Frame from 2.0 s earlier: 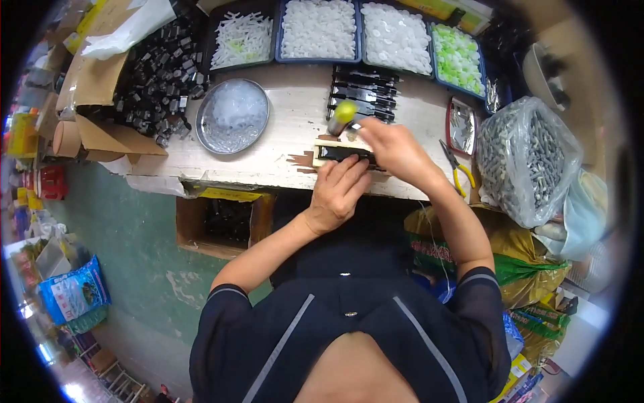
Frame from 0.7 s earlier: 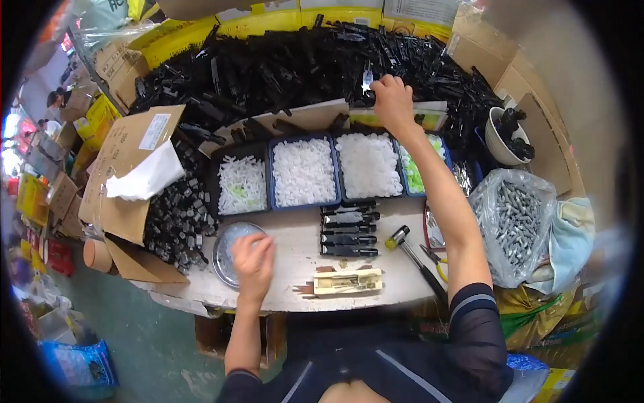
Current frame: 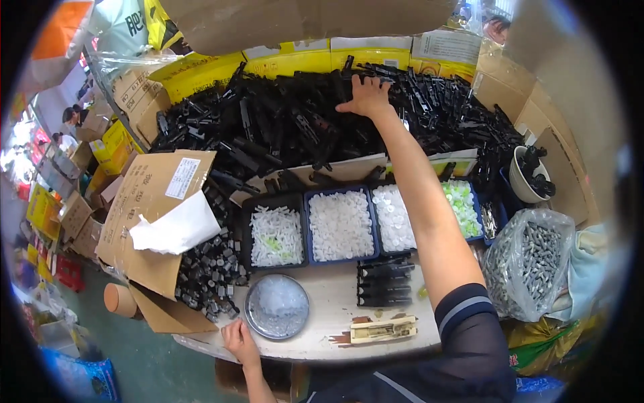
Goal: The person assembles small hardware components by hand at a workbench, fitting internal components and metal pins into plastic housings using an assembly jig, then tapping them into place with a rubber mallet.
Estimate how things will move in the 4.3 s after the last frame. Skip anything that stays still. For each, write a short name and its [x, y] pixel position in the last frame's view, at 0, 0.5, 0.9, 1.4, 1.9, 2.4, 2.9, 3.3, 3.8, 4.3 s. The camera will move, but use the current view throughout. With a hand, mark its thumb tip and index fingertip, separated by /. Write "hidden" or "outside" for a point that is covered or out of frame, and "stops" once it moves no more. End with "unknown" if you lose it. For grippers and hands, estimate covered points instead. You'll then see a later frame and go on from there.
bunch of black plastic housings: hidden [346, 91] [344, 174] [391, 210] stops
handful of black plastic housings: hidden hidden hidden hidden hidden [362, 99] [359, 182] [360, 182] hidden hidden
left hand: [242, 325]/[241, 323] [242, 323]/[240, 320] [240, 321]/[238, 319] [239, 320]/[238, 317] [239, 321]/[237, 318] [239, 322]/[237, 319] [237, 320]/[235, 317] [237, 319]/[235, 316] [238, 320]/[237, 317] [239, 315]/[231, 309]
right hand: [341, 108]/[358, 80] [362, 107]/[363, 89] [374, 183]/[363, 161] [377, 159]/[382, 154] [345, 115]/[380, 100] [353, 105]/[371, 90] [384, 199]/[364, 174] [380, 191]/[376, 174] [302, 150]/[324, 127] [394, 248]/[382, 230]

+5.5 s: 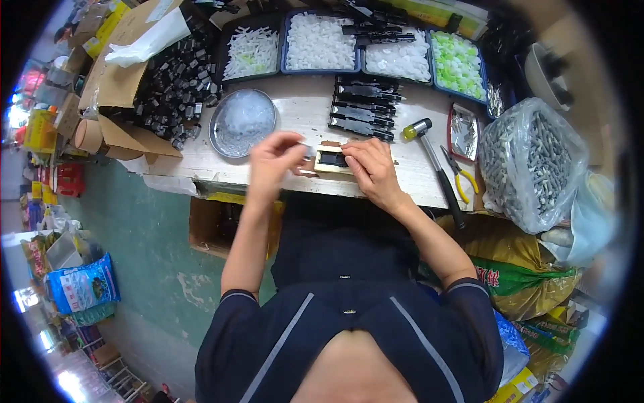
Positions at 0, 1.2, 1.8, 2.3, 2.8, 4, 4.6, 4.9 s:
open black plastic housing: [337, 158] [355, 163] [355, 163] [355, 163] hidden hidden [344, 162] [342, 164]
small black and silver block: [308, 152] [330, 157] stops
small white plastic piece: hidden hidden [317, 37] [324, 103] [365, 170] [348, 161] [343, 159] hidden
left hand: [300, 148]/[299, 140] [329, 55]/[317, 47] [317, 46]/[317, 38] [321, 105]/[325, 95] [362, 172]/[367, 164] [346, 166]/[350, 153] [330, 154]/[332, 142] [333, 159]/[337, 147]
right hand: [350, 160]/[347, 152] [464, 139]/[466, 137] [461, 120]/[462, 117] [470, 125]/[466, 121] [381, 166]/[379, 164] [360, 164]/[360, 157] [352, 157]/[353, 155] [346, 160]/[347, 157]

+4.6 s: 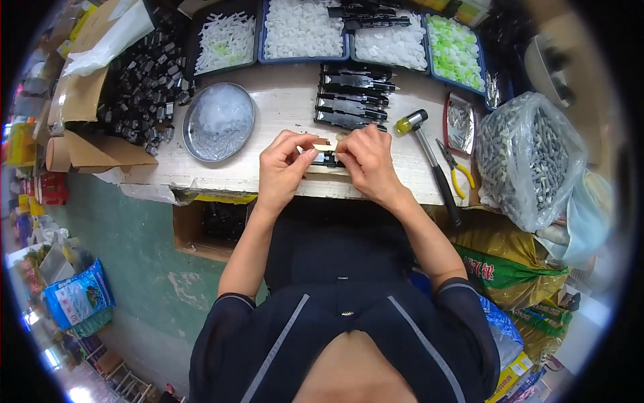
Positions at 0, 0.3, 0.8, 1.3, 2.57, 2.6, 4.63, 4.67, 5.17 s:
open black plastic housing: [332, 159] [331, 163] [363, 162] [377, 158] stops
round white plastic wheel: hidden hidden hidden hidden hidden hidden [377, 23] [379, 25] [392, 9]
left hand: [317, 153]/[319, 140] [320, 158]/[324, 144] [328, 158]/[321, 147] [371, 60]/[360, 53] [372, 43]/[370, 40] [372, 41]/[370, 39] [377, 22]/[375, 26] [380, 24]/[378, 27] [390, 8]/[391, 7]
right hand: [341, 155]/[343, 153] [335, 158]/[336, 155] [433, 127]/[433, 119] [454, 130]/[457, 124] [465, 119]/[464, 113] [465, 119]/[463, 112] [447, 126]/[445, 121] [444, 125]/[442, 120] [435, 126]/[432, 121]

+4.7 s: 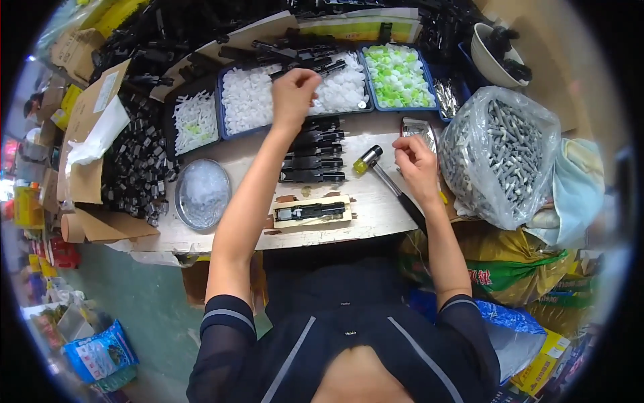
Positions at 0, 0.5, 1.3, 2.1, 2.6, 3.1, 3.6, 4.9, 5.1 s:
open black plastic housing: [311, 212] [311, 212] [311, 212] [298, 213] [292, 214] [298, 214] [325, 212] stops
round white plastic wheel: [318, 77] [325, 57] [321, 211] [306, 209] hidden hidden hidden hidden hidden
thin metal pin: [393, 145] [384, 150] [321, 203] [305, 206] hidden hidden hidden hidden hidden
thin metal pin: hidden hidden hidden hidden hidden hidden hidden [345, 184] [323, 196]
left hand: [318, 76]/[318, 78] [323, 57]/[324, 55] [316, 217]/[320, 203] [299, 213]/[304, 204] [297, 214]/[294, 199] [305, 218]/[305, 202] [376, 139]/[367, 129] [318, 199]/[321, 191] [312, 209]/[314, 202]
right hand: [400, 152]/[397, 148] [390, 156]/[387, 153] [326, 197]/[323, 192] [314, 214]/[313, 207] [319, 212]/[318, 207] [332, 204]/[330, 200] [426, 155]/[426, 151] [355, 177]/[353, 176] [328, 188]/[329, 190]

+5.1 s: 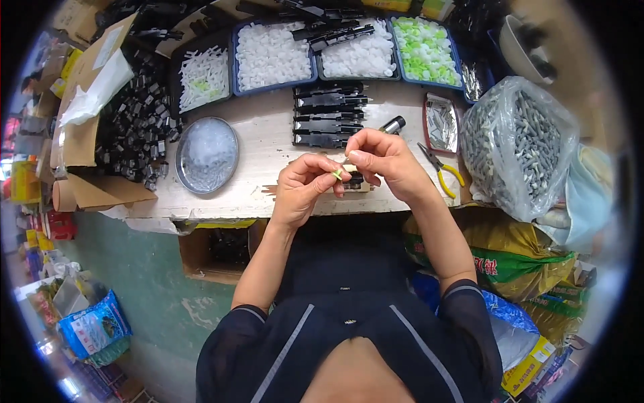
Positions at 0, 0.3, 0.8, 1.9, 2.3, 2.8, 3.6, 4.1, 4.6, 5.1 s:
open black plastic housing: [352, 181] [352, 181] [352, 181] [323, 178] [319, 178] [331, 178] [323, 179] stops
small green plastic piece: [338, 175] [339, 176] [341, 179] [331, 172] [327, 175] [322, 177] stops
white plastic rod: hidden hidden hidden hidden hidden hidden hidden [197, 57] [192, 139] [212, 161]
left hand: [331, 176]/[334, 168] [331, 179]/[333, 170] [336, 183]/[338, 173] [316, 179]/[316, 168] [321, 186]/[318, 180] [324, 184]/[322, 174] [217, 86]/[208, 83] [201, 62]/[201, 60] [193, 142]/[191, 137] [212, 165]/[211, 161]
right hand: [351, 154]/[350, 156] [351, 159]/[350, 161] [345, 168]/[346, 173] [338, 178]/[339, 172] [335, 183]/[337, 180] [416, 142]/[413, 134] [531, 148]/[538, 136] [534, 150]/[538, 146] [539, 144]/[543, 138] [554, 133]/[557, 126]

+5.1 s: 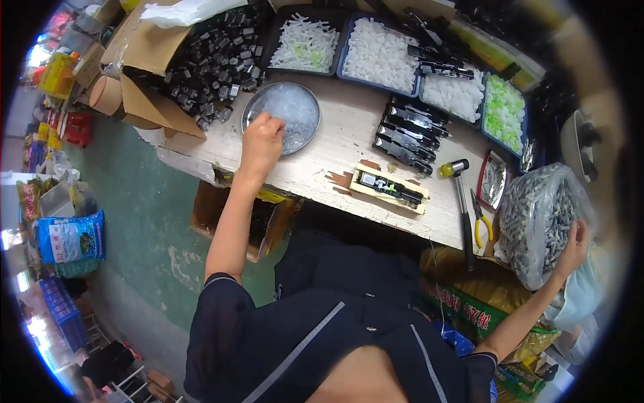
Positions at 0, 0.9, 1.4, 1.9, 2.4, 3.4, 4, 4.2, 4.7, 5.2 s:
white plastic rod: [283, 126] [357, 159] [373, 164] [399, 170] [394, 172] [402, 188] [394, 186] stops
small gray metal cylinder: hidden [398, 176] [405, 181] [420, 179] [411, 179] [416, 193] [408, 192] stops
left hand: [281, 130]/[282, 126] [349, 150]/[350, 146] [366, 152]/[368, 150] [388, 167]/[391, 160] [384, 165]/[384, 161] [387, 183]/[388, 169] [386, 193]/[392, 178] [386, 192]/[390, 178] [385, 193]/[387, 187] [386, 193]/[387, 182]
right hand: [576, 225]/[580, 220] [396, 183]/[402, 172] [401, 188]/[408, 178] [411, 187]/[413, 171] [415, 189]/[420, 176] [425, 204]/[428, 188] [412, 202]/[415, 188] stops

